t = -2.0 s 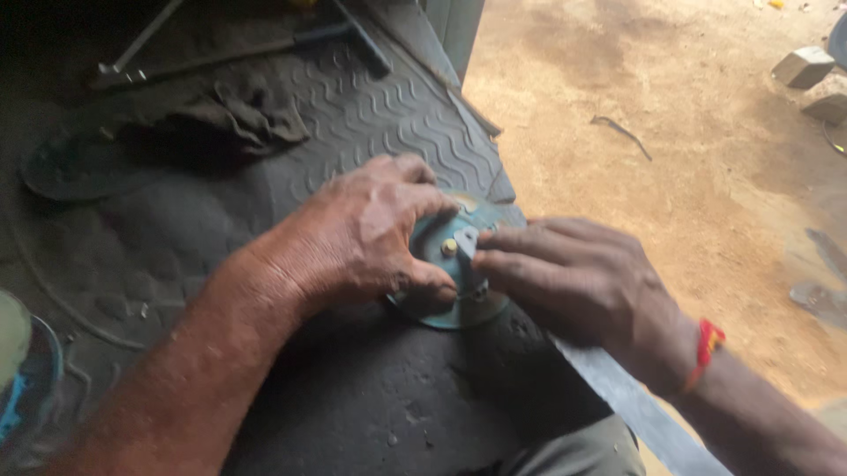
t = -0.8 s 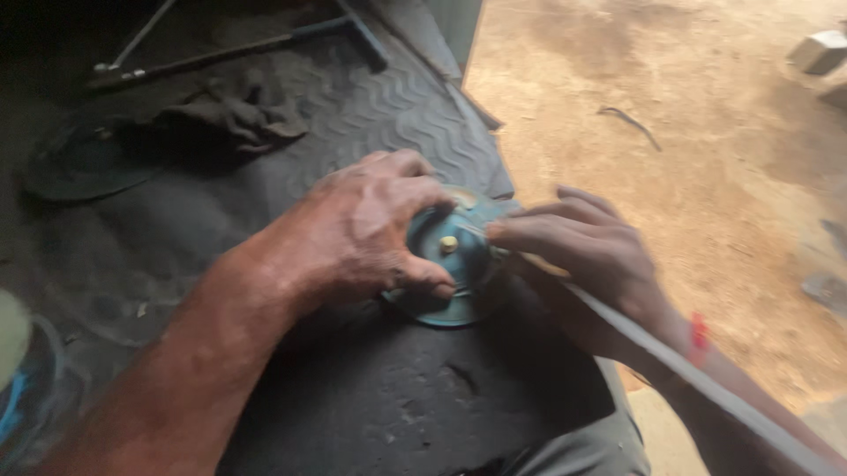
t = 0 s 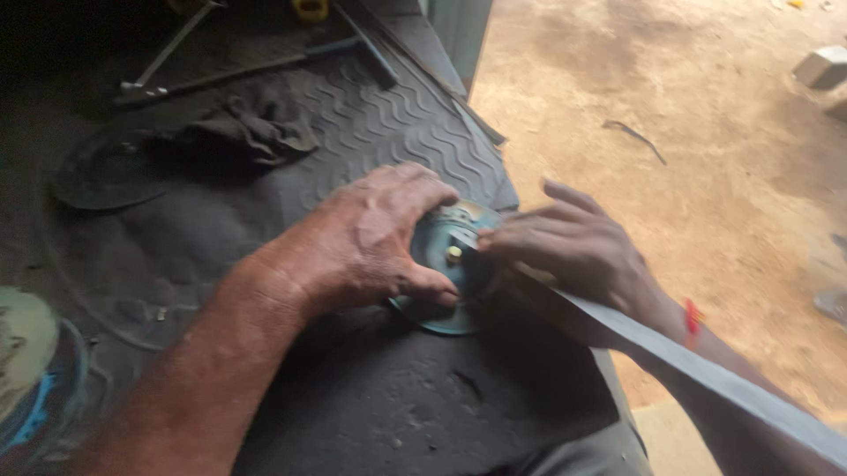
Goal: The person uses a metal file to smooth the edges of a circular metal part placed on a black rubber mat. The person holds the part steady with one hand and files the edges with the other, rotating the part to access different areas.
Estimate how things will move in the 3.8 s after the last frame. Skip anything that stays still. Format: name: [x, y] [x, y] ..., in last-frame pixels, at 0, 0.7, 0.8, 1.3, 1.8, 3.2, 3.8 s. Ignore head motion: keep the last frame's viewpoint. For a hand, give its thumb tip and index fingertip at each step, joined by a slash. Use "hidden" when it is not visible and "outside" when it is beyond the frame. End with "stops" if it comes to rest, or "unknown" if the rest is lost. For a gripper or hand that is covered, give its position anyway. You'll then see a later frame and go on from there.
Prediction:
teal metal disc with brass center bolt: [454, 263] [462, 269] [460, 265] [469, 273] [462, 293] [458, 279] [454, 272]
long flat metal file blade: [635, 336] [728, 340] [725, 344] [702, 318] [656, 308] [538, 352] [542, 353]
left hand: [457, 307]/[459, 190] [452, 288]/[438, 172] [454, 305]/[430, 184] [465, 284]/[456, 188] [458, 246]/[441, 194] [449, 249]/[457, 176] [445, 231]/[433, 161]
right hand: [519, 285]/[500, 257] [667, 284]/[659, 245] [675, 279]/[670, 238] [667, 298]/[682, 204] [631, 300]/[638, 215] [539, 352]/[528, 258] [562, 344]/[526, 249]

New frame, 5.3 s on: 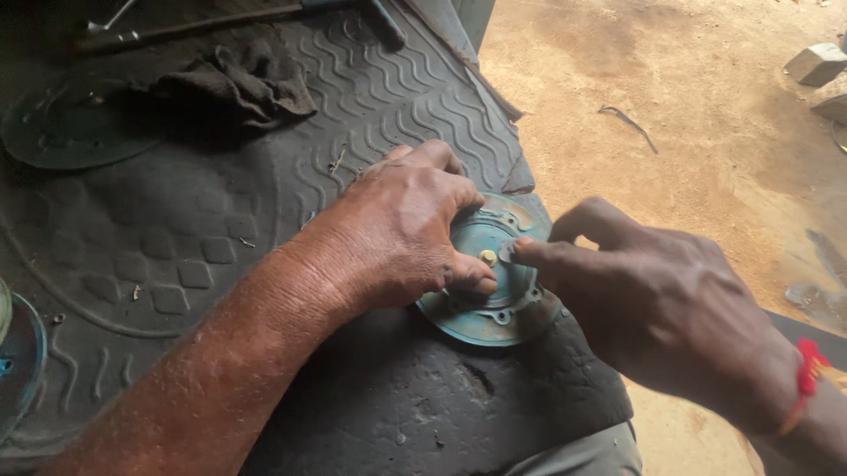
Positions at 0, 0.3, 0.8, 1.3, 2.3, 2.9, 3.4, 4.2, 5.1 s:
teal metal disc with brass center bolt: [488, 267] [488, 265] [484, 264] [483, 266] [483, 269] [486, 265] [491, 266] [466, 238] [466, 242]
long flat metal file blade: [701, 311] [703, 305] [687, 286] [700, 293] [697, 288] [689, 275] [695, 299] [700, 299] [683, 260]
left hand: [495, 290]/[481, 206] [485, 282]/[477, 220] [488, 293]/[474, 218] [491, 289]/[487, 211] [491, 291]/[484, 209] [484, 292]/[483, 205] [498, 264]/[492, 253] [464, 285]/[454, 170] [461, 285]/[457, 173]
right hand: [540, 284]/[501, 257] [551, 272]/[511, 249] [539, 269]/[501, 237] [527, 271]/[495, 255] [549, 256]/[510, 236] [539, 251]/[502, 236] [561, 255]/[543, 231] [555, 261]/[524, 237] [531, 229]/[496, 224]

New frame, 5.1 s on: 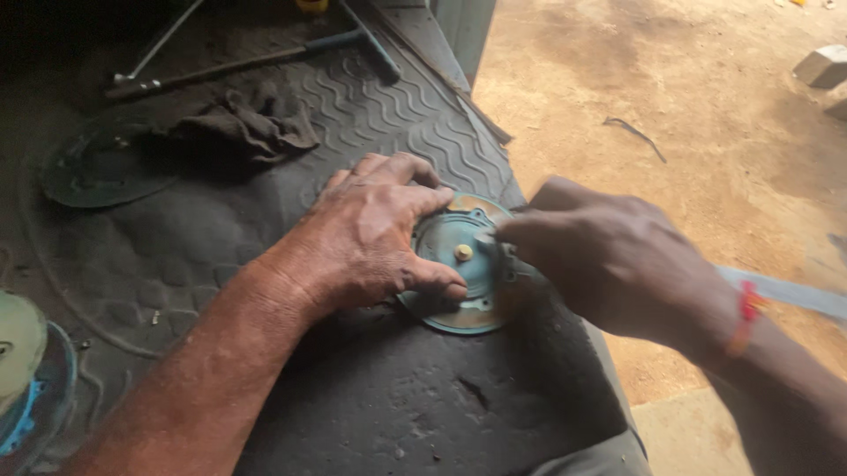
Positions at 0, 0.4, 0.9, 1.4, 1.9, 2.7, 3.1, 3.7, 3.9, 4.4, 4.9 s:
teal metal disc with brass center bolt: [463, 260] [466, 261] [463, 262] [464, 264] [464, 259] [467, 262] [470, 259] [473, 261] [471, 268] [485, 263] [467, 261]
long flat metal file blade: [668, 270] [670, 270] [656, 260] [657, 259] [660, 259] [678, 275] [688, 266] [681, 273] [714, 317] [715, 335] [696, 331]
left hand: [459, 301]/[453, 195] [458, 301]/[453, 193] [462, 298]/[457, 193] [463, 296]/[452, 199] [464, 301]/[454, 190] [457, 296]/[450, 194] [461, 298]/[451, 198] [456, 302]/[455, 192] [467, 291]/[459, 218] [488, 262]/[477, 246] [481, 318]/[466, 200]
right hand: [523, 246]/[490, 242] [508, 253]/[491, 244] [506, 247]/[478, 241] [481, 252]/[457, 234] [511, 238]/[480, 239] [520, 244]/[497, 237] [504, 240]/[493, 232] [500, 243]/[486, 241] [568, 283]/[553, 264] [569, 283]/[554, 263] [548, 305]/[519, 284]

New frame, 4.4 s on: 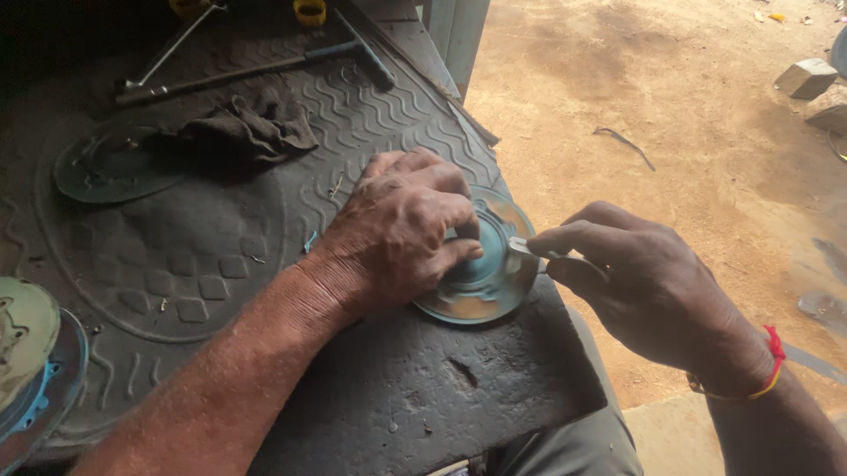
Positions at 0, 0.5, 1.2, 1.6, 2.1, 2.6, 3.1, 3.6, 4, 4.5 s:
teal metal disc with brass center bolt: [476, 254] [460, 253] [451, 250] [455, 251] stops
long flat metal file blade: [688, 315] [672, 312] [658, 296] [659, 295] [651, 294] [661, 290] [638, 274] [662, 295] [655, 287] [650, 278]
left hand: [479, 253]/[469, 239] [473, 305]/[458, 197] [473, 300]/[459, 200] [472, 300]/[460, 196] [469, 302]/[460, 199] [471, 304]/[463, 200] [473, 301]/[460, 202] [460, 308]/[455, 189] stops
right hand: [555, 271]/[541, 253] [537, 293]/[509, 274] [540, 275]/[513, 261] [525, 264]/[503, 257] [519, 265]/[497, 257] [522, 257]/[498, 251] [523, 259]/[495, 243] [527, 273]/[503, 259] [514, 258]/[488, 251] [518, 251]/[484, 251]

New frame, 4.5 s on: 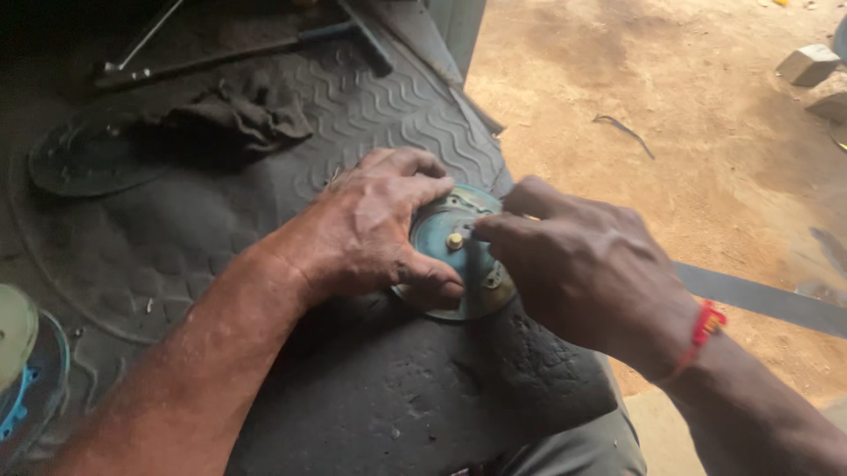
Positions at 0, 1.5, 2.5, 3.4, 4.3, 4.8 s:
long flat metal file blade: [659, 274] [661, 252] [657, 253] [662, 256] [641, 239] [645, 251]
left hand: [458, 301]/[453, 176] [454, 299]/[446, 181] [454, 298]/[453, 175] [434, 300]/[440, 182] [439, 312]/[444, 184] [440, 302]/[446, 178]
right hand: [521, 244]/[484, 244] [514, 238]/[483, 240] [484, 247]/[455, 233] [520, 244]/[494, 233] [491, 235]/[470, 223] [528, 229]/[521, 220]

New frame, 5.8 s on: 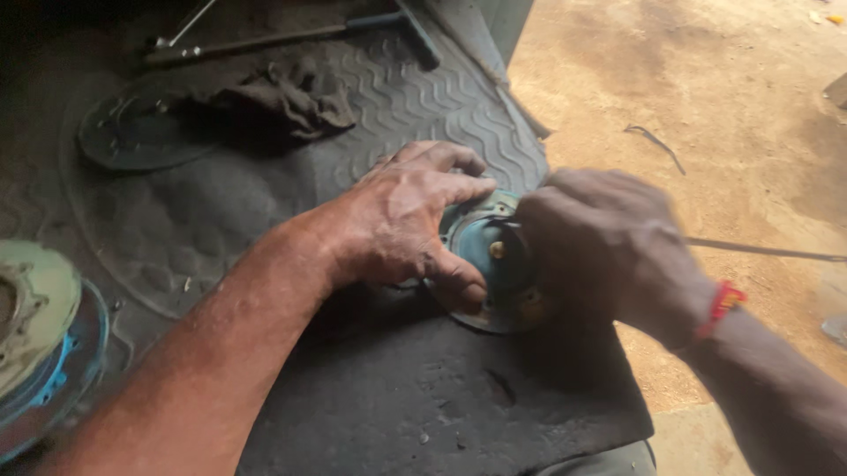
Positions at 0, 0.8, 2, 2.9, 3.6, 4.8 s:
long flat metal file blade: [688, 242] [668, 211] [724, 319] [690, 298] [697, 313] [738, 375]
left hand: [467, 303]/[486, 186] [480, 303]/[495, 175] [480, 307]/[495, 180] [487, 316]/[493, 182] [483, 311]/[495, 181] [484, 300]/[497, 180]
right hand: [530, 241]/[535, 225] [537, 242]/[524, 219] [596, 277]/[587, 264] [531, 244]/[548, 238] [523, 267]/[547, 242] [616, 271]/[611, 269]

